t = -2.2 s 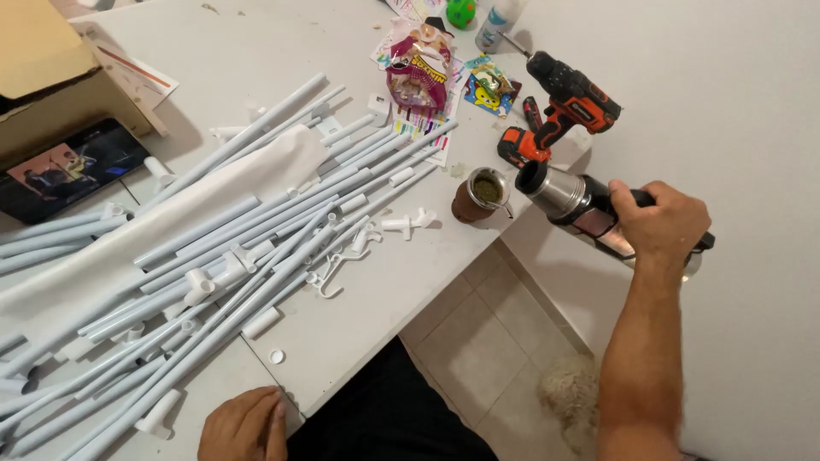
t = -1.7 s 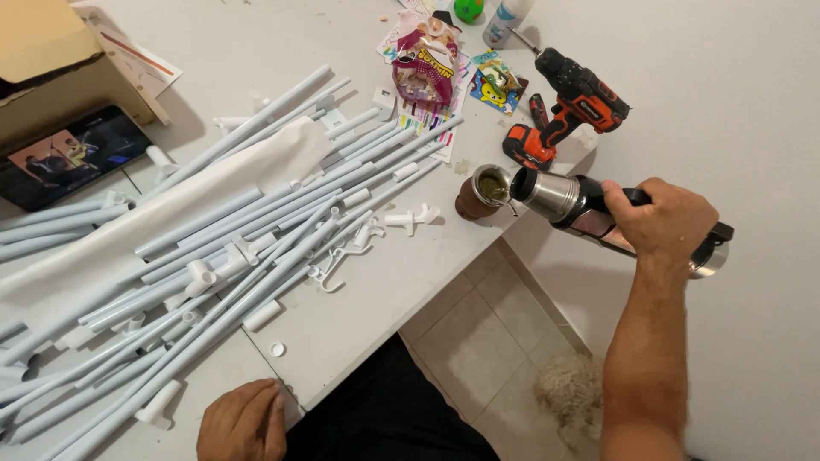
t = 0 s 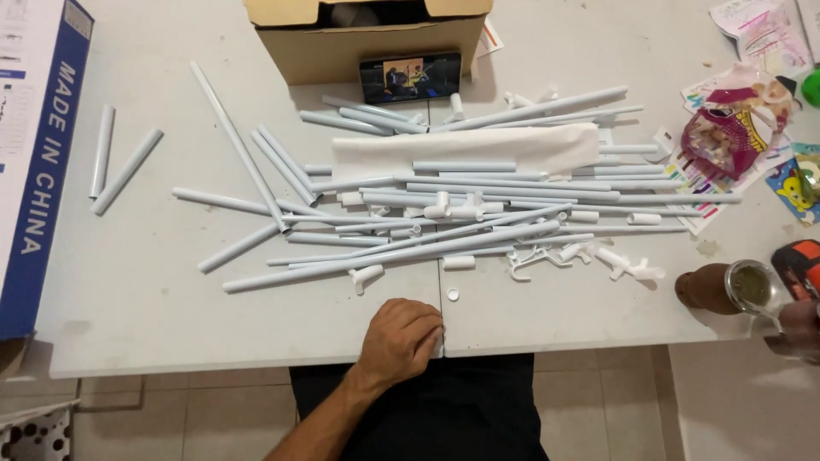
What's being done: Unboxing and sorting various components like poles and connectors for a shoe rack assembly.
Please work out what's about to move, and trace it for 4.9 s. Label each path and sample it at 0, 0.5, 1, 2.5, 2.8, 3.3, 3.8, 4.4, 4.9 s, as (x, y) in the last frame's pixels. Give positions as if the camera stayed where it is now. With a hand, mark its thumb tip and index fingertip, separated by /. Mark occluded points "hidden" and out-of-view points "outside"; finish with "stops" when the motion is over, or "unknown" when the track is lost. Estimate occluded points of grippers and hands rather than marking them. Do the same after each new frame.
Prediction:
brown mate cup with metal straw: (725, 288) (725, 288) (725, 288) (534, 327) (488, 339) (480, 355) (485, 361) (486, 359) (495, 371)

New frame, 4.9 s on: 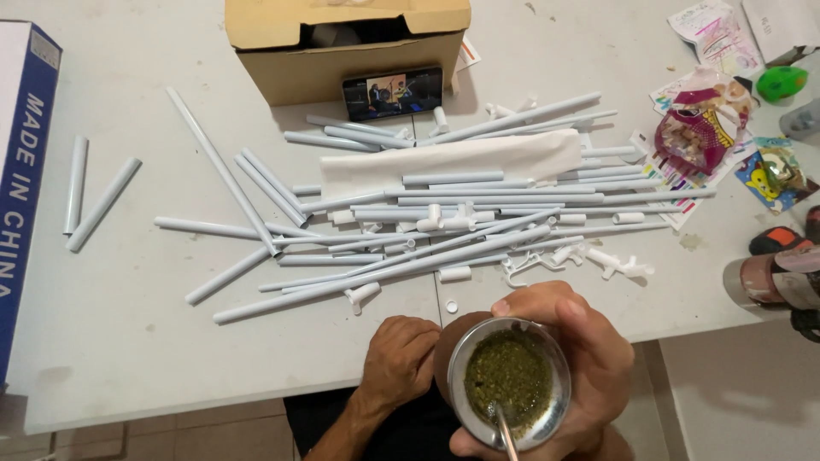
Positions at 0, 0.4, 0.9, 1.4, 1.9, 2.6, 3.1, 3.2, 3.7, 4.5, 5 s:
brown mate cup with metal straw: (502, 375) (514, 374) (517, 373) (528, 354) (740, 279) (727, 283) (715, 286) stops
folded white fabric sheets: (452, 163) (452, 163) (452, 163) (452, 163) (452, 163) (476, 155) (483, 158) (491, 168) (533, 152) (255, 33) (230, 14)
left hand: (439, 344)/(441, 338) (441, 342)/(443, 336) (439, 341)/(441, 337) (439, 340)/(440, 339) (439, 340)/(441, 336) (396, 177)/(396, 150) (405, 168)/(403, 161) (401, 161)/(402, 160) (410, 118)/(405, 131) (230, 32)/(219, 16) (182, 12)/outside
right hand: (457, 436)/(573, 306) (468, 436)/(584, 312) (470, 431)/(593, 309) (483, 412)/(607, 288) (712, 287)/outside (703, 291)/(759, 280) (686, 321)/(744, 320) (655, 316)/(699, 310) (553, 299)/(574, 281) stops

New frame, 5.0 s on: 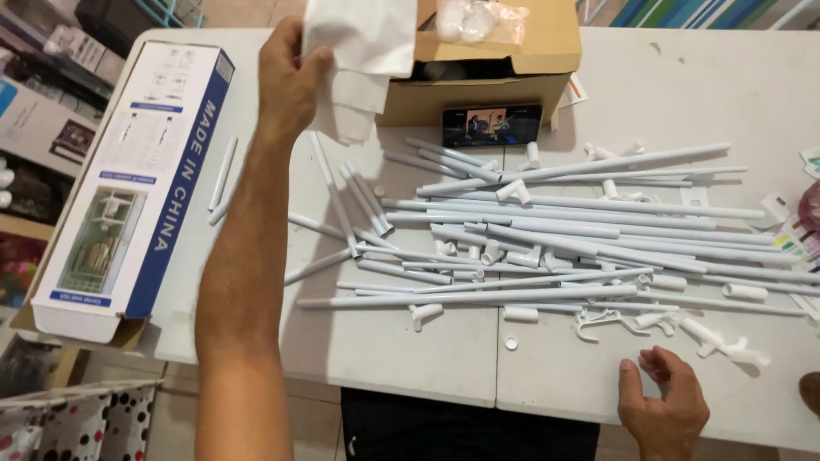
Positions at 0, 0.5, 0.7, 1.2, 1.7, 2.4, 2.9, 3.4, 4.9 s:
folded white fabric sheets: (359, 51) (367, 66) (368, 66) (363, 72) stops
small bunch of long white poles: hidden hidden (588, 214) (605, 218) (598, 238) (634, 241) (186, 209) (183, 202) (213, 223)
left hand: (324, 51)/(324, 38) (343, 70)/(340, 52) (355, 68)/(326, 26) (556, 223)/(563, 210) (561, 244)/(564, 232) (582, 246)/(602, 235) (197, 219)/(191, 204) (235, 195)/(206, 177) (579, 186)/(585, 178)
right hand: (629, 362)/(656, 350) (625, 361)/(652, 346) (624, 363)/(650, 348) (623, 363)/(648, 354) (626, 365)/(649, 356) (626, 365)/(643, 355) (613, 363)/(637, 351) (599, 342)/(616, 331) (623, 362)/(637, 358)

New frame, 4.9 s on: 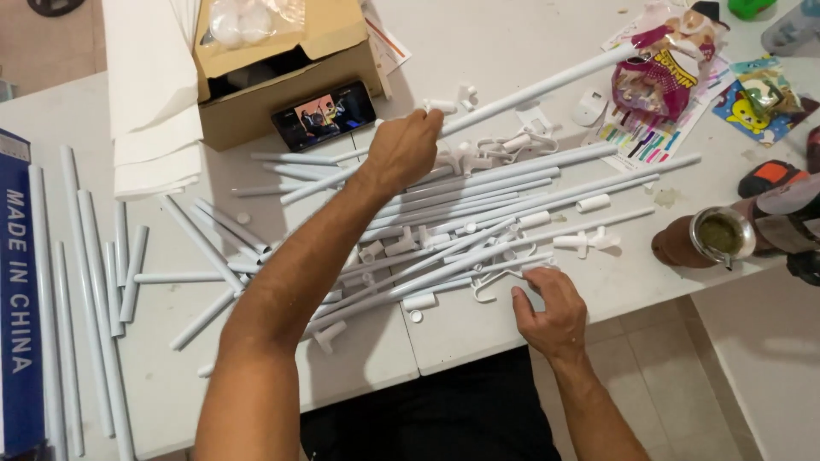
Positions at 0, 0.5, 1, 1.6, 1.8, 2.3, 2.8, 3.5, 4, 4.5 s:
large bunch of long white poles: (468, 186) (476, 194) (477, 194) (326, 192) (30, 236) (63, 256) (51, 269) (49, 280) (74, 284) (74, 284)
left hand: (427, 140)/(431, 130) (436, 219)/(439, 185) (439, 208)/(439, 202) (253, 233)/(260, 203) (33, 277)/outside (73, 276)/(46, 270) (93, 313)/(58, 301) (94, 370)/(54, 359) (159, 299)/(148, 275) (162, 295)/(167, 292)
right hand: (517, 285)/(525, 277) (517, 284)/(525, 276) (517, 284)/(524, 276) (520, 289)/(534, 270) (517, 288)/(533, 269) (508, 271)/(521, 255) unknown

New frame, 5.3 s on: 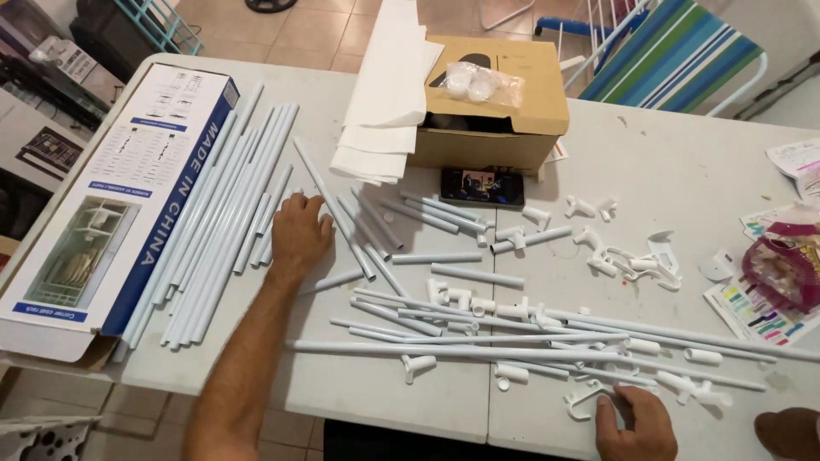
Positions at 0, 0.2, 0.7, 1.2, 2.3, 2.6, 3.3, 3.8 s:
black smartphone playing video: (482, 187) (482, 187) (482, 187) (482, 187) (487, 169) stops
medium-length white pole: (333, 207) (333, 207) (333, 207) (333, 207) (333, 207) (333, 207) (327, 210) (202, 226)
left hand: (327, 218)/(321, 205) (328, 220)/(323, 207) (329, 226)/(324, 211) (400, 216)/(395, 200) (447, 180)/(441, 154) (454, 179)/(443, 150) (353, 237)/(337, 238) (206, 257)/(201, 262)
right hand: (606, 397)/(618, 390) (606, 397)/(618, 390) (606, 394)/(619, 387) (575, 301)/(593, 289) (529, 192)/(541, 163) (529, 192)/(545, 159) (582, 356)/(591, 343) (588, 395)/(590, 382)

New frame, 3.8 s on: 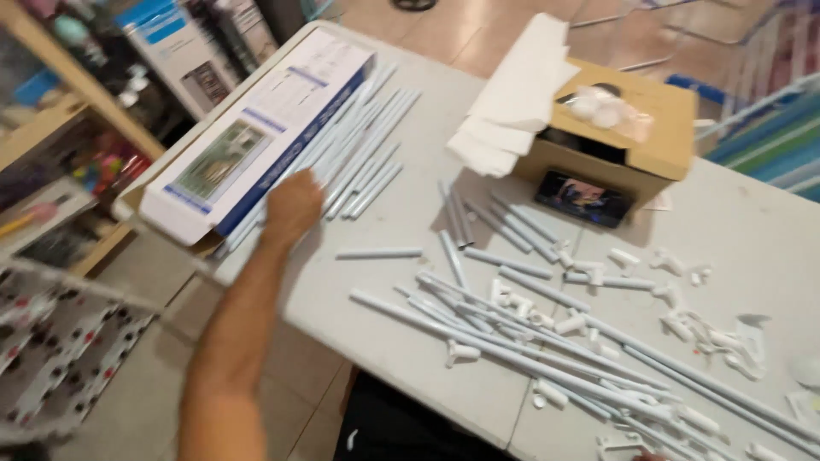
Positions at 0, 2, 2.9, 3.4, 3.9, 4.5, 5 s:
pair of long white poles: (705, 384) (705, 384) (705, 384) (734, 401) (755, 384) (796, 361) (320, 148)
left hand: (314, 194)/(308, 197) (382, 260)/(379, 239) (539, 318)/(548, 308) (545, 355)/(551, 345) (533, 346)/(547, 334) (515, 326)/(521, 317) (289, 230)/(283, 232)

